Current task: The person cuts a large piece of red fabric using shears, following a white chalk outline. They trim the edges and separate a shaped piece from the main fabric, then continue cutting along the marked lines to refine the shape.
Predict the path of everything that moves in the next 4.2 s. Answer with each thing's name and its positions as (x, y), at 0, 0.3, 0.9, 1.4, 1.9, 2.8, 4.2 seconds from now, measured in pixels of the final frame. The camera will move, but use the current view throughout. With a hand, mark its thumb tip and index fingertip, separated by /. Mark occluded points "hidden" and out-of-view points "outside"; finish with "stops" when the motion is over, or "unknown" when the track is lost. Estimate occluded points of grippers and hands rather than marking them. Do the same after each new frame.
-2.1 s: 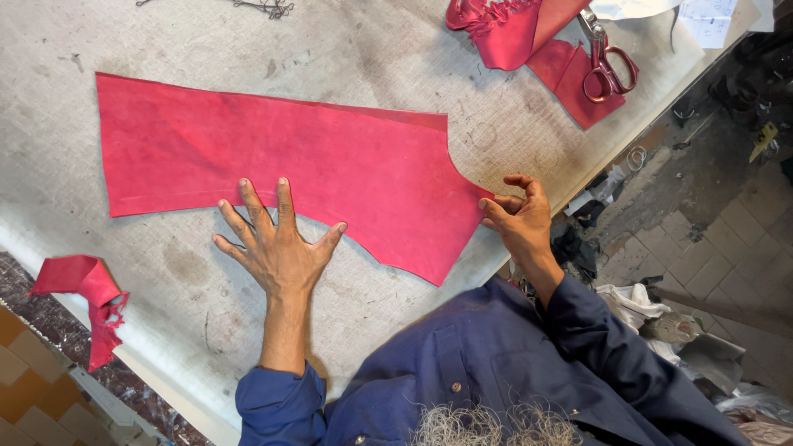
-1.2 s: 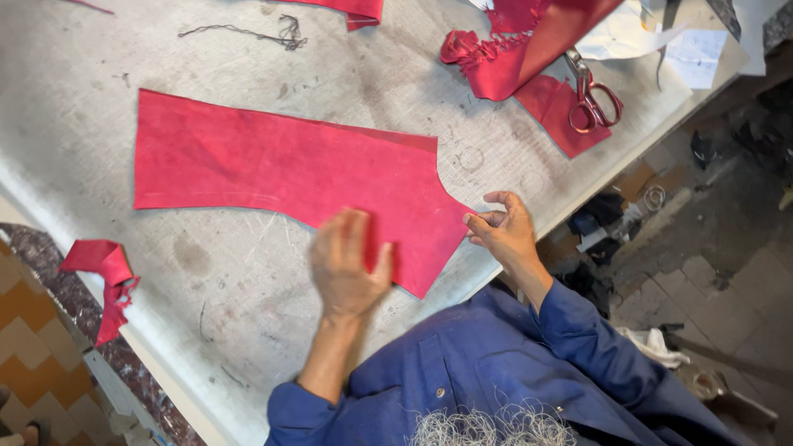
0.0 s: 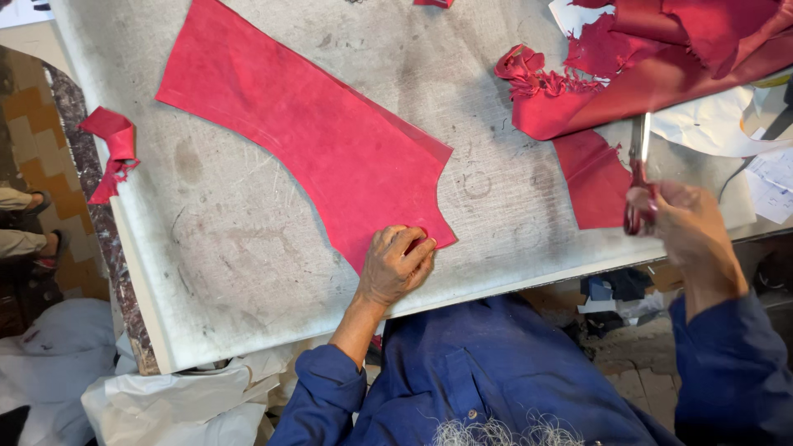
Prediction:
red-handled shears: (639, 173) (527, 294) (479, 275) (473, 280) (449, 290) (437, 266) (414, 254)
left hand: (432, 253)/(434, 243) (435, 252)/(435, 241) (435, 254)/(435, 245) (432, 254)/(433, 245) (428, 252)/(429, 243) (420, 243)/(422, 236) (410, 236)/(414, 229)
right hand: (634, 197)/(625, 193) (541, 330)/(547, 345) (477, 303)/(496, 317) (468, 305)/(480, 325) (443, 306)/(450, 332) (428, 276)/(428, 296) (414, 259)/(403, 276)

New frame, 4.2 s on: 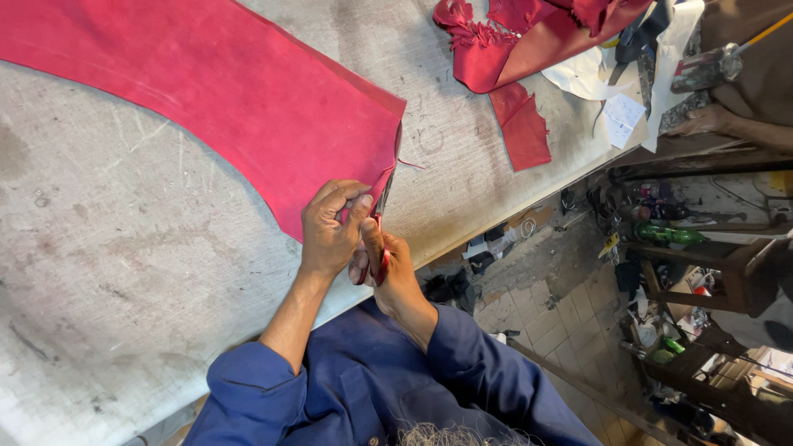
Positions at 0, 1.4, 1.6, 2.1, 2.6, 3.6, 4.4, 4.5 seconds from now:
shaped red fabric panel: (242, 87) (198, 65) stops
red-handled shears: (379, 217) (477, 215) (464, 196) (463, 191) (437, 156) (414, 138) (394, 116) (389, 111)
left hand: (370, 199)/(370, 191) (375, 189)/(374, 179) (357, 181)/(355, 165) (312, 139)/(251, 101) stops
right hand: (377, 224)/(360, 247) (468, 223)/(458, 247) (458, 212)/(452, 235) (489, 205)/(492, 229) (452, 182)/(470, 194) (423, 170)/(451, 176) (402, 152)/(432, 159) (397, 142)/(425, 153)

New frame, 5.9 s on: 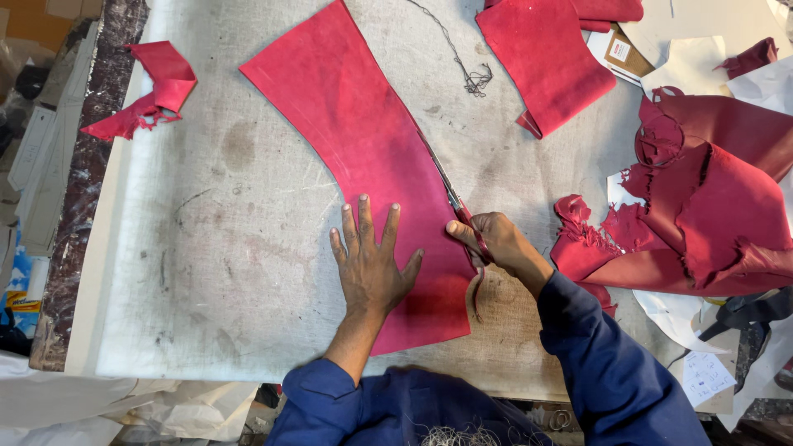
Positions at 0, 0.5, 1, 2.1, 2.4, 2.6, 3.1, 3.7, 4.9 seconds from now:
red-handled shears: (455, 201) (454, 198) (447, 188) (430, 158) (429, 155) (421, 144) (413, 130) (403, 112) (389, 84)
right hand: (449, 225)/(477, 254) (448, 225)/(472, 254) (439, 215)/(474, 240) (418, 180)/(452, 208) (415, 175)/(448, 202) (410, 166)/(443, 193) (399, 152)/(434, 180) (388, 135)/(427, 164) (372, 106)/(412, 138)

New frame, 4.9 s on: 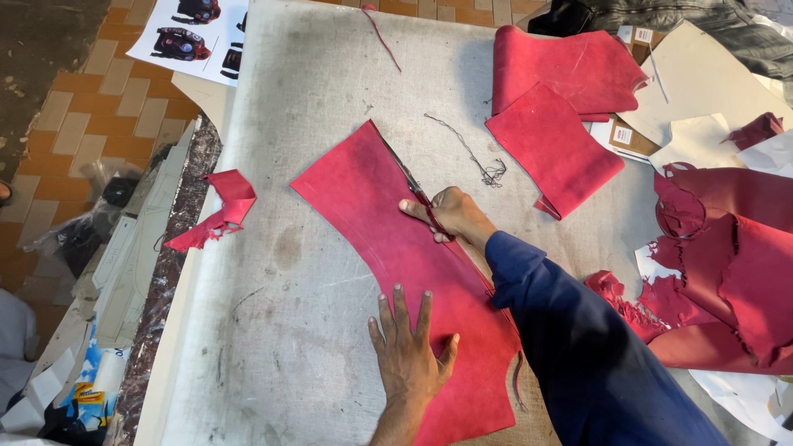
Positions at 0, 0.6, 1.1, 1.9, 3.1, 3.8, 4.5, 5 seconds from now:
shaped red fabric panel: (415, 273) (415, 273) (415, 273) (422, 282) (554, 282) (518, 95) stops
red-handled shears: (416, 188) (409, 180) (405, 174) (601, 347) (602, 367) (588, 349) (744, 423) (750, 417)
large ragged red fabric remnant: (725, 304) (725, 304) (725, 304) (725, 304) (725, 304) (725, 304) (725, 304) outside
long thin red trimmed strip: (475, 264) (475, 264) (475, 264) (475, 264) (475, 264) (474, 283) (327, 386) (298, 433)
left hand: (456, 337)/(425, 292) (456, 337)/(426, 292) (456, 338)/(425, 294) (351, 182)/(318, 149) (578, 237)/(574, 229) (465, 282)/(479, 246) (360, 361)/(354, 342) (360, 400)/(321, 372)
right hand: (402, 208)/(440, 231) (391, 196)/(428, 218) (387, 191)/(423, 211) (600, 395)/(618, 384) (604, 411)/(624, 395) (603, 400)/(622, 388) outside outside

